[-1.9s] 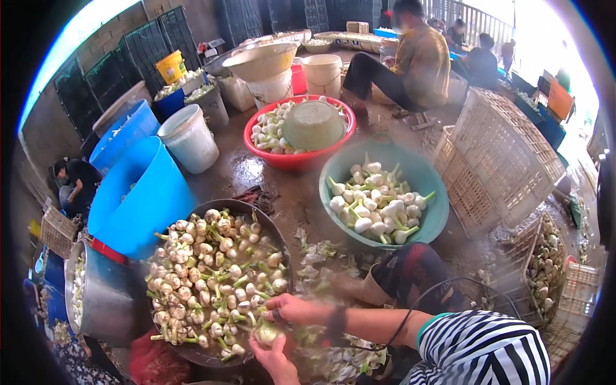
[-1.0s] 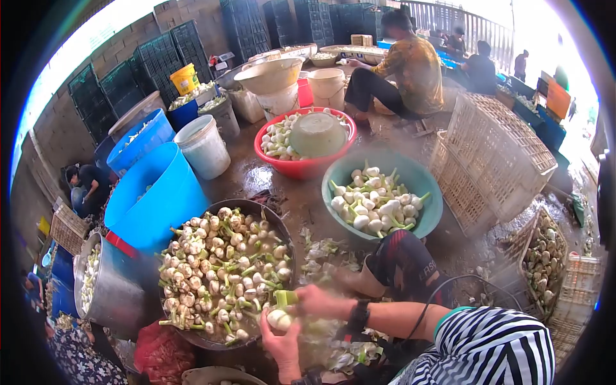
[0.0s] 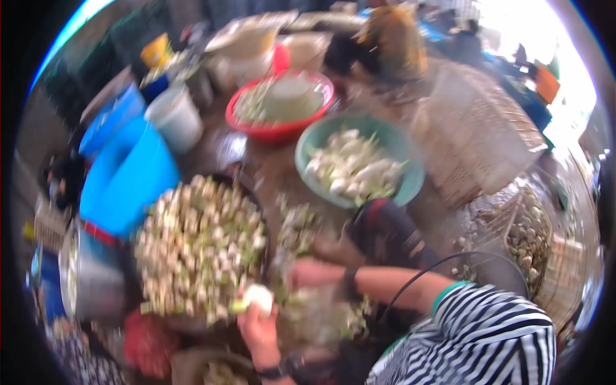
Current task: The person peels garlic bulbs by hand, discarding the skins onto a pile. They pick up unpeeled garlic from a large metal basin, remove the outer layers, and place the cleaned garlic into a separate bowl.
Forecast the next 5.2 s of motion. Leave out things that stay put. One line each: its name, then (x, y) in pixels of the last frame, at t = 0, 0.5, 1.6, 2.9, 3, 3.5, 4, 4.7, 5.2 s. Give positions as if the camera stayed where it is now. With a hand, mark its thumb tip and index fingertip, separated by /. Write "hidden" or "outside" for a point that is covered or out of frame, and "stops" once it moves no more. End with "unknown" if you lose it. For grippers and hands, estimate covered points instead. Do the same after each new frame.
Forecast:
garlic bulb with green stem: (257, 298) (256, 304) (241, 305) (237, 317) (238, 315) hidden hidden hidden hidden
left hand: (253, 304)/(239, 286) (273, 302)/(255, 291) (222, 309)/(229, 290) (220, 322)/(222, 292) (220, 320)/(224, 292) (256, 300)/(261, 290) (248, 288)/(253, 283) (223, 287)/(199, 292) (196, 299)/(197, 285)
right hand: (295, 286)/(291, 285) (282, 297)/(268, 295) (276, 263)/(274, 268) (303, 300)/(290, 297) (274, 305)/(259, 288) (324, 197)/(315, 195) (195, 213)/(202, 203) (197, 283)/(199, 280) (206, 278)/(193, 273)

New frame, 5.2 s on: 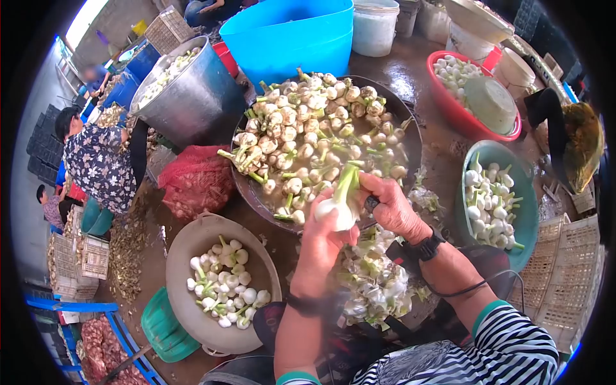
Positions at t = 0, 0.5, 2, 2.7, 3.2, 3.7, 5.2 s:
garlic bulb with green stem: (336, 213) (338, 229) (258, 267) (268, 273) (260, 256) (382, 209) hidden
left hand: (335, 213)/(337, 193) (352, 232)/(350, 222) (234, 255)/(255, 244) (261, 264)/(270, 252) (239, 249)/(259, 234) (346, 230)/(351, 219) (360, 226)/(329, 209)
right hand: (360, 199)/(348, 180) (363, 236)/(352, 224) (350, 240)/(341, 245) (281, 272)/(281, 264) (350, 269)/(341, 265) (397, 228)/(382, 197) (374, 202)/(360, 195)

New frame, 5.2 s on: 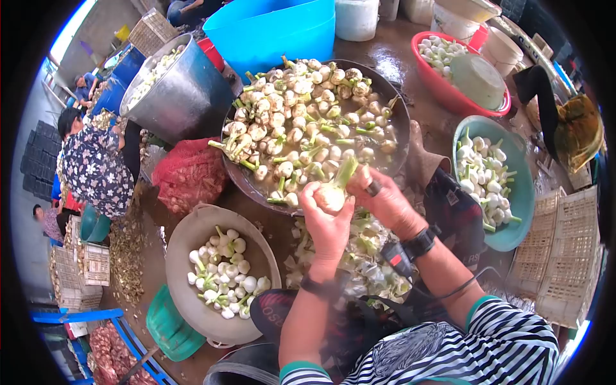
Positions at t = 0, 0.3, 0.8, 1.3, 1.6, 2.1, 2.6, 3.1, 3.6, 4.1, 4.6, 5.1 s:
garlic bulb with green stem: (330, 197) (332, 203) (331, 210) (347, 213) (339, 209) (354, 213) (357, 225) (354, 216) (359, 205) (378, 190) (370, 187) (345, 206)
left hand: (350, 199)/(318, 183) (354, 206)/(322, 191) (316, 199)/(333, 201) (346, 202)/(349, 200) (333, 203)/(341, 194) (342, 203)/(355, 198) (352, 220)/(354, 208) (351, 213)/(351, 195) (353, 208)/(348, 201) (374, 259)/(358, 265) (369, 202)/(364, 192) (327, 196)/(348, 193)
right hand: (362, 172)/(348, 168) (345, 191)/(337, 190) (363, 201)/(355, 193) (364, 202)/(353, 189) (374, 208)/(372, 209) (368, 221)/(365, 215) (365, 225)/(369, 211) (378, 224)/(370, 208) (365, 197)/(355, 193) (388, 181)/(377, 178) (387, 184)/(376, 176) (376, 203)/(366, 181)

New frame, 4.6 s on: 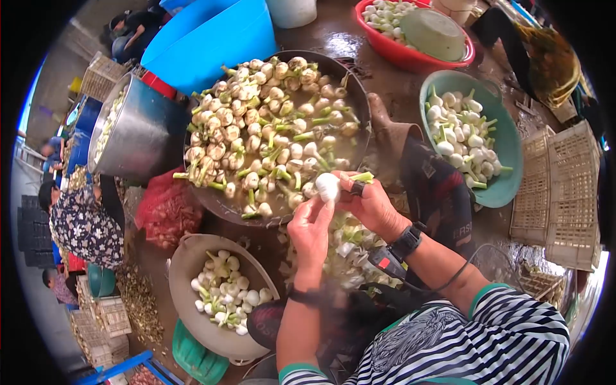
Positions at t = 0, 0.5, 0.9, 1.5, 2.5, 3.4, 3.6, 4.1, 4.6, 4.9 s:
garlic bulb with green stem: (327, 187) (308, 211) (289, 205) (311, 204) (338, 193) (346, 177) (342, 180) (341, 178) (353, 170) (348, 179)
left hand: (330, 204)/(323, 193) (287, 207)/(309, 197) (269, 205)/(288, 194) (320, 201)/(305, 184) (308, 208)/(302, 199) (313, 212)/(311, 194) (312, 215)/(313, 200) (298, 206)/(297, 204) (345, 228)/(339, 227) (336, 212)/(331, 203)
right hand: (344, 180)/(332, 172) (337, 203)/(322, 181) (321, 185)/(307, 169) (316, 190)/(308, 187) (342, 202)/(329, 176) (365, 193)/(335, 172) (362, 194)/(331, 177) (355, 189)/(336, 165) (359, 178)/(348, 153) (352, 187)/(341, 161)

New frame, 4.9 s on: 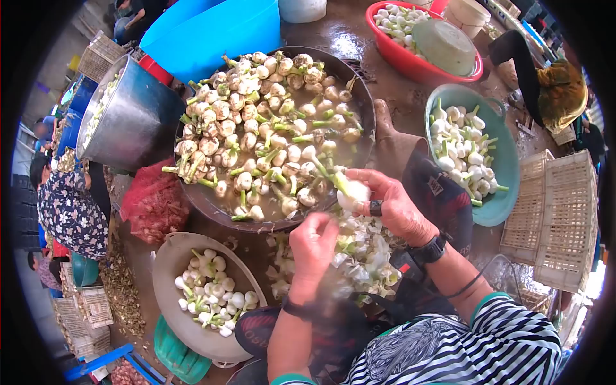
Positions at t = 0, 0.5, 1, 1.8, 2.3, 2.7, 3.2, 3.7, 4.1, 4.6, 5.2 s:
garlic bulb with green stem: (353, 195) (302, 206) (175, 261) hidden hidden hidden hidden hidden hidden hidden hidden
garlic bulb with green stem: (351, 135) (351, 135) (338, 159) (312, 208) (314, 207) (300, 216) (304, 229) (300, 214) (301, 220) (274, 220) hidden
left hand: (336, 227)/(331, 217) (281, 206)/(300, 192) (188, 272)/(195, 251) (330, 219)/(299, 196) (332, 218)/(299, 195) (280, 204)/(312, 205) (287, 214)/(310, 212) (297, 204)/(295, 194) (283, 204)/(296, 193) (240, 211)/(272, 187) (182, 268)/(198, 239)
right hand: (358, 205)/(347, 174) (350, 185)/(344, 170) (349, 145)/(347, 141) (310, 203)/(307, 184) (331, 203)/(321, 183) (328, 201)/(321, 204) (349, 195)/(343, 190) (328, 223)/(318, 214) (316, 217)/(316, 215) (370, 251)/(362, 251) (342, 128)/(340, 120)

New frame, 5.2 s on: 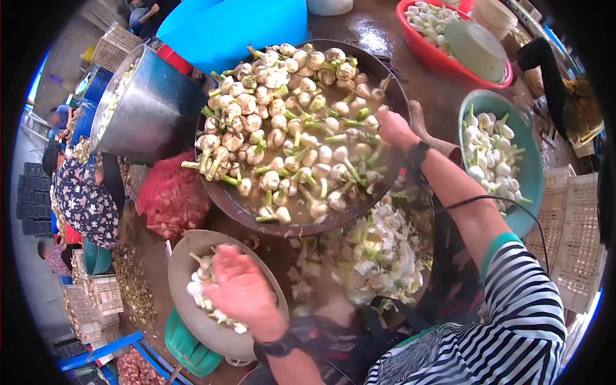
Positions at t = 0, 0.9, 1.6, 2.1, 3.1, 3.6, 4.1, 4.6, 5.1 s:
garlic bulb with green stem: hidden (332, 220) (337, 233) (343, 220) (342, 219) (340, 222) (342, 225) (351, 237) (375, 234)
left hand: (207, 280)/(224, 250) (350, 222)/(321, 199) (338, 231)/(338, 208) (335, 217)/(333, 207) (337, 214)/(326, 202) (347, 230)/(338, 204) (328, 224)/(341, 207) (358, 234)/(359, 219) (359, 231)/(367, 226)
right hand: (377, 130)/(374, 122) (349, 192)/(340, 177) (359, 214)/(348, 204) (364, 209)/(355, 199) (369, 232)/(356, 224) (373, 205)/(356, 209) (386, 227)/(376, 211) (380, 228)/(370, 220) (372, 218)/(358, 206)

